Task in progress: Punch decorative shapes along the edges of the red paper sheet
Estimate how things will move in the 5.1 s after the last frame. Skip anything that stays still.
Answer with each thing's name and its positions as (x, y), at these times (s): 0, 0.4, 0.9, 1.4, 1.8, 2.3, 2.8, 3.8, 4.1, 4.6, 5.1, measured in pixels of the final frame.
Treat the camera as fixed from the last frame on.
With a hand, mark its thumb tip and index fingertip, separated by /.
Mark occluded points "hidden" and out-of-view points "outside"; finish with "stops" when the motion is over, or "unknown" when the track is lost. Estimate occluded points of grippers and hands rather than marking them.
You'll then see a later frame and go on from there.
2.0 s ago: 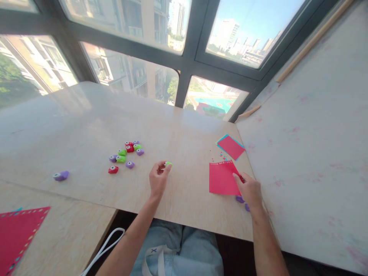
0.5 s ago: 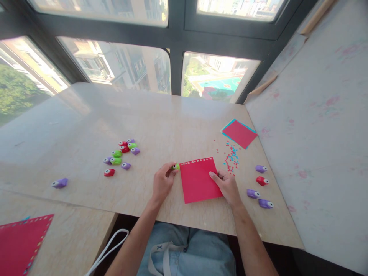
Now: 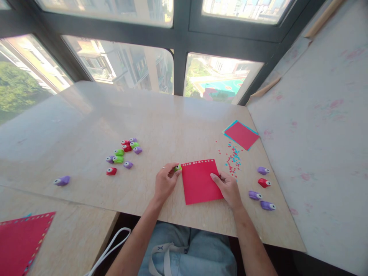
left hand: (179, 170)/(179, 166) (178, 171)/(180, 166) (178, 171)/(179, 165) (176, 171)/(179, 165) (176, 170)/(178, 164) (177, 170)/(178, 164) (178, 170)/(180, 165) (180, 170)/(183, 164) (180, 170)/(182, 163) (181, 169)/(180, 160) (176, 166)/(173, 171)

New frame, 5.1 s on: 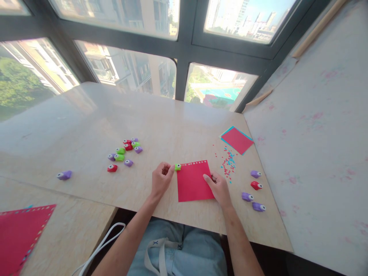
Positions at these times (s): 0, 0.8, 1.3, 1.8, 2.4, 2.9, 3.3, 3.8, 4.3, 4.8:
left hand: (174, 165)/(171, 170) (181, 164)/(172, 171) (181, 165)/(172, 169) (183, 167)/(173, 171) (183, 168)/(175, 170) (181, 170)/(175, 172) (185, 169)/(175, 174) (185, 167)/(174, 178) (181, 165)/(173, 177) (179, 163)/(171, 174)
right hand: (204, 174)/(203, 175) (204, 175)/(204, 177) (205, 175)/(205, 179) (205, 176)/(204, 178) (205, 176)/(203, 177) (205, 176)/(203, 178) (205, 177)/(204, 179) (206, 177)/(207, 181) stops

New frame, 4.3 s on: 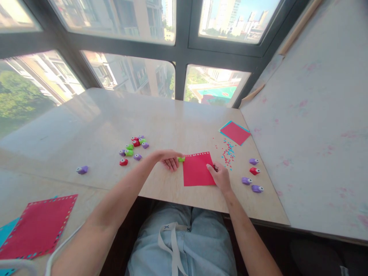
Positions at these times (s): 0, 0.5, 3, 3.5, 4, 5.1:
red paper sheet with punched edge: (198, 169) (199, 169) (195, 165) (196, 166) hidden (190, 165)
green craft punch: (181, 159) (178, 159) (240, 166) stops
left hand: (185, 157)/(178, 167) (183, 154)/(177, 165) (240, 165)/(241, 165) (242, 168)/(242, 165) (229, 172)/(236, 171) (168, 169)/(174, 168)
right hand: (208, 165)/(209, 169) (210, 165)/(210, 169) (207, 166)/(207, 162) (208, 166)/(207, 165) unknown

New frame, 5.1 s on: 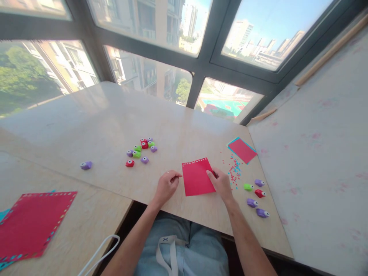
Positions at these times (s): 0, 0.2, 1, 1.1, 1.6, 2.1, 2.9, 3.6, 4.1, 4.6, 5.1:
red paper sheet with punched edge: (198, 177) (205, 176) (229, 175) (219, 178) (203, 185) (203, 184) (203, 184) (203, 184) (203, 184) (203, 184) (207, 182)
purple craft punch: (145, 160) (145, 160) (145, 160) (145, 160) (145, 160) (145, 160) (165, 165) (173, 171) (172, 173) (181, 171) (185, 169)
left hand: (176, 178)/(182, 178) (176, 179)/(181, 178) (177, 178)/(182, 179) (177, 179)/(182, 179) (171, 175)/(175, 175) (148, 166)/(143, 158) (169, 168)/(166, 160) (174, 178)/(175, 167) (167, 173)/(179, 170) (180, 174)/(183, 171) (184, 171)/(187, 168)
right hand: (209, 171)/(207, 173) (215, 170)/(213, 169) (241, 172)/(240, 174) (229, 175)/(227, 176) (214, 180)/(213, 184) (215, 180)/(213, 183) (214, 180)/(212, 184) (215, 180)/(214, 185) (215, 181)/(214, 186) (216, 181)/(214, 186) (219, 180)/(217, 185)

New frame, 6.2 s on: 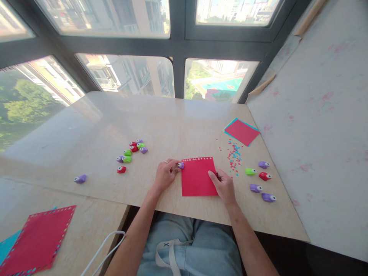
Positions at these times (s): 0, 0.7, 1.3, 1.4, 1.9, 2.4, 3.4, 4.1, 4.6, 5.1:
left hand: (178, 168)/(181, 164) (181, 169)/(182, 166) (181, 168)/(181, 166) (181, 168)/(181, 166) (181, 169)/(181, 166) (181, 168)/(180, 166) (181, 167)/(181, 165) (182, 166)/(181, 165) (182, 167)/(181, 164) (181, 161)/(173, 169)

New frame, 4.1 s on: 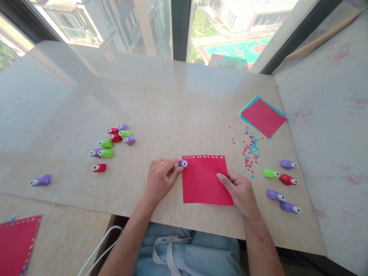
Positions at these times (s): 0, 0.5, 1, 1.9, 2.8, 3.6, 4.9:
left hand: (182, 167)/(181, 163) (183, 168)/(181, 162) (181, 161)/(170, 171) (186, 159)/(177, 168) (187, 164)/(179, 170) (188, 164)/(180, 166) (183, 171)/(182, 158)
right hand: (219, 175)/(214, 175) (218, 176)/(213, 176) (218, 177)/(213, 176) (219, 176)/(219, 182) (219, 177)/(216, 179) (220, 178)/(217, 181) (220, 178)/(219, 182)

